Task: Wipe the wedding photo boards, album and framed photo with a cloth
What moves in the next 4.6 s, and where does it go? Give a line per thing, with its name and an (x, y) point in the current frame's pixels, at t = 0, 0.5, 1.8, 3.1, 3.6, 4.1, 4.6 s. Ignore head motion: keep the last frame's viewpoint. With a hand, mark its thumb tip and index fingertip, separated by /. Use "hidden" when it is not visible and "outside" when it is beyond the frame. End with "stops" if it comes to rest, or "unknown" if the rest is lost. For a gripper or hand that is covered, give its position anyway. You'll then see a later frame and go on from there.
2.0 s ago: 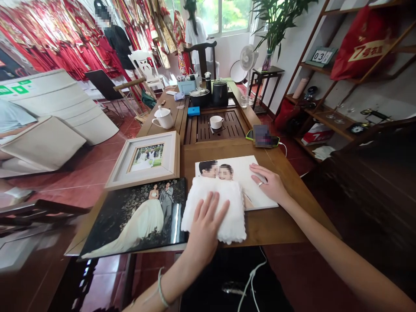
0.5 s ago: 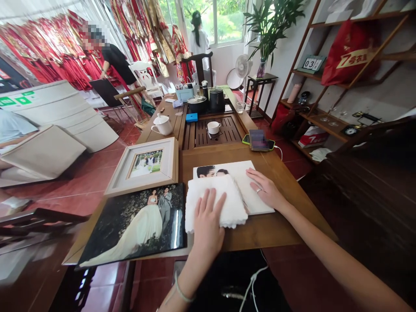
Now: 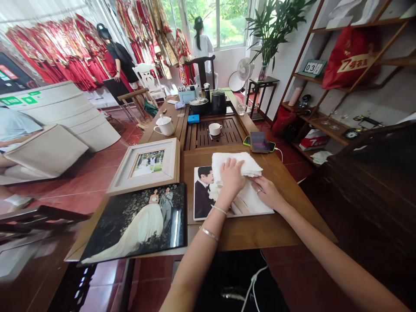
white folded cloth: (235, 166) (247, 196) (220, 218) (217, 194) (215, 203) (206, 176) (214, 209)
left hand: (239, 176)/(243, 162) (238, 221)/(257, 194) (211, 247)/(233, 213) (216, 214)/(227, 187) (212, 228)/(226, 195) (207, 190)/(214, 170) (208, 236)/(226, 201)

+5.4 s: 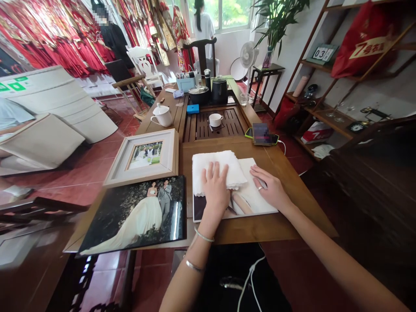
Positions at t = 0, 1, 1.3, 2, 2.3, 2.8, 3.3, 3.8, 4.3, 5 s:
white folded cloth: (218, 172) (208, 179) (223, 168) (235, 205) (230, 180) (234, 165) (241, 201) (228, 182) (208, 180) (210, 191)
left hand: (223, 186)/(227, 166) (209, 196)/(216, 171) (228, 181)/(231, 163) (231, 228)/(248, 203) (236, 195)/(239, 176) (237, 174)/(245, 165) (246, 219)/(252, 197) (236, 196)/(237, 174) (208, 199)/(218, 175) (209, 212)/(220, 184)

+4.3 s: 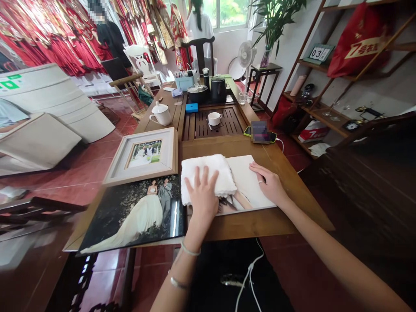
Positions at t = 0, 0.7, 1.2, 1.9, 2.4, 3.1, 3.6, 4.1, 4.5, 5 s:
white folded cloth: (207, 178) (209, 189) (209, 167) (217, 202) (225, 170) (234, 192) (234, 179) (239, 180) (238, 210) (209, 185)
left hand: (207, 196)/(217, 172) (209, 209)/(219, 181) (215, 179)/(218, 161) (211, 227)/(232, 199) (226, 187)/(235, 168) (234, 215)/(248, 193) (242, 198)/(245, 175) (246, 194)/(248, 175) (235, 232)/(255, 207) (206, 207)/(220, 180)

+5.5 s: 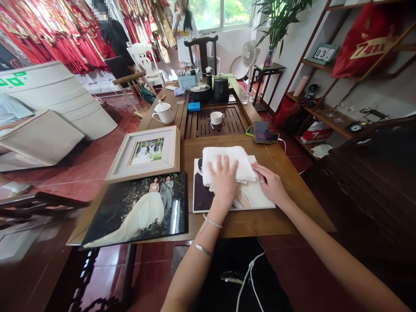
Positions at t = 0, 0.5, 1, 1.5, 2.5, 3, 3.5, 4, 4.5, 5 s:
white folded cloth: (228, 166) (224, 207) (215, 169) (237, 173) (222, 169) (236, 174) (226, 196) (210, 164) (210, 195) (213, 182)
left hand: (232, 178)/(237, 161) (220, 232)/(240, 203) (215, 187)/(224, 166) (243, 189)/(249, 171) (225, 183)/(231, 164) (240, 189)/(247, 172) (224, 218)/(238, 191) (214, 177)/(219, 159) (206, 221)/(222, 190) (215, 201)/(224, 176)

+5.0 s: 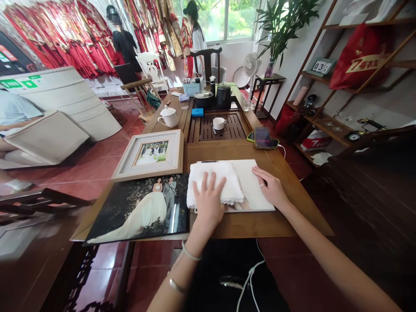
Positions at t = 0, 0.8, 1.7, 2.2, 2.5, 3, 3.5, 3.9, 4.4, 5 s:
white folded cloth: (214, 184) (241, 195) (236, 170) (239, 183) (235, 205) (214, 186) (213, 171) (220, 199) (220, 188) (237, 170)
left hand: (216, 203)/(225, 179) (243, 213)/(254, 191) (240, 184)/(245, 167) (244, 202)/(252, 182) (230, 229)/(251, 203) (209, 208)/(225, 182) (214, 189)/(223, 169) (216, 224)/(232, 194) (218, 208)/(232, 183) (242, 185)/(248, 170)

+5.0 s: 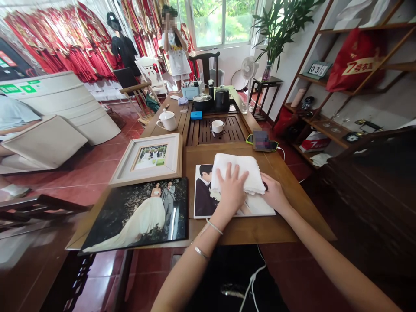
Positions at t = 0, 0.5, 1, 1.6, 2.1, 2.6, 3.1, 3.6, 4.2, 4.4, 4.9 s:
white folded cloth: (237, 173) (233, 211) (209, 180) (238, 189) (211, 189) (226, 176) (232, 211) (212, 177) (237, 178) (231, 192) (208, 181)
left hand: (242, 189)/(248, 173) (227, 237)/(248, 209) (209, 199)/(219, 176) (240, 208)/(251, 188) (211, 210)/(223, 185) (231, 192)/(237, 174) (227, 236)/(247, 209) (214, 195)/(222, 173) (243, 196)/(248, 178) (233, 213)/(244, 192) (211, 197)/(217, 176)
right hand: (258, 186)/(250, 177) (258, 181)/(250, 175) (258, 180)/(251, 175) (258, 184)/(250, 174) (258, 180)/(250, 175) (258, 180)/(250, 175) (258, 181)/(250, 175) (257, 180)/(250, 175) (258, 185)/(248, 178) (256, 182)/(247, 178) (253, 179)/(245, 175)

